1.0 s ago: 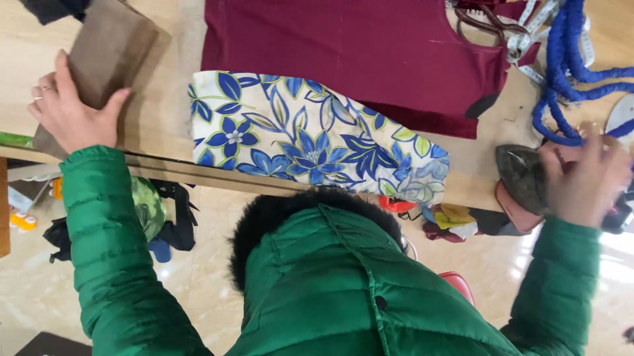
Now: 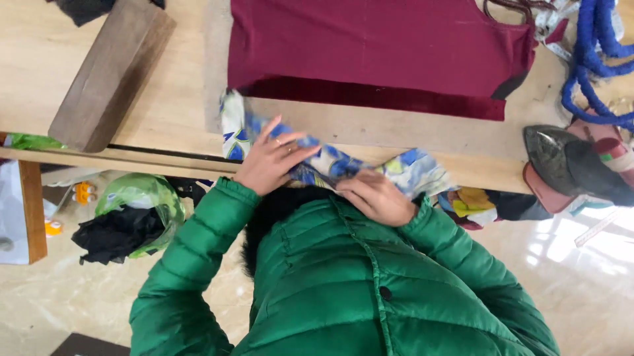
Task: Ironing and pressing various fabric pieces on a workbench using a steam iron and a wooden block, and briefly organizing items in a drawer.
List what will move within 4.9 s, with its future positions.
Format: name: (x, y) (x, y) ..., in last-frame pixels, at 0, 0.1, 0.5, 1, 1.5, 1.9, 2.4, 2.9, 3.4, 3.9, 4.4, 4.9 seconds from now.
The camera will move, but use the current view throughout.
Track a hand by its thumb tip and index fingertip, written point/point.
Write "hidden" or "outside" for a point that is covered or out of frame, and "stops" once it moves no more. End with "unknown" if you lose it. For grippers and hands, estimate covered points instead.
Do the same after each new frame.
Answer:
wooden pressing block: (112, 73) (112, 73) (112, 73) (112, 73) (112, 73) (112, 73) (112, 73) (112, 73) (112, 73) (109, 67) (106, 65) (241, 114)
blue and white floral cloth: (332, 164) (321, 166) (358, 185) (390, 147) (383, 126) (381, 125) (384, 125) (384, 135) stops
steam iron with red handle and blue hose: (580, 165) (580, 165) (580, 165) (580, 165) (580, 165) (576, 160) (526, 146) (392, 108) (384, 104) stops
left hand: (298, 170)/(314, 150) (298, 172)/(308, 160) (295, 166)/(312, 166) (326, 108)/(316, 104) (277, 71)/(276, 49) (320, 124)/(316, 90) (314, 127)/(302, 91) (297, 122)/(273, 87) (272, 109)/(247, 77) (143, 81)/(75, 48) (146, 77)/(79, 36) (264, 133)/(242, 89)
right hand: (347, 190)/(339, 185) (353, 199)/(346, 188) (467, 193)/(459, 187) (532, 143)/(528, 137) (573, 151)/outside (594, 165)/(614, 164) (556, 150)/(566, 131) (414, 105)/(405, 84) (364, 117)/(391, 85) (365, 114)/(391, 79) (363, 116)/(393, 80) (363, 113)/(397, 93)

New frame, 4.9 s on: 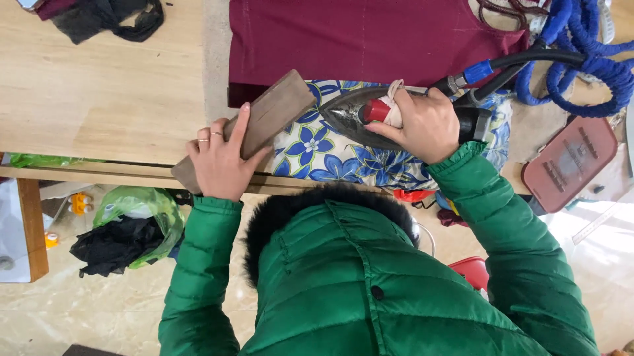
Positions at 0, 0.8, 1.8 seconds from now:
wooden pressing block: (245, 131) (245, 132) (314, 132)
steam iron with red handle and blue hose: (389, 117) (410, 116) (492, 123)
left hand: (268, 148)/(246, 106) (266, 145)/(249, 106) (330, 151)/(325, 109)
right hand: (366, 126)/(399, 105) (381, 123)/(411, 100) (459, 128)/(494, 116)

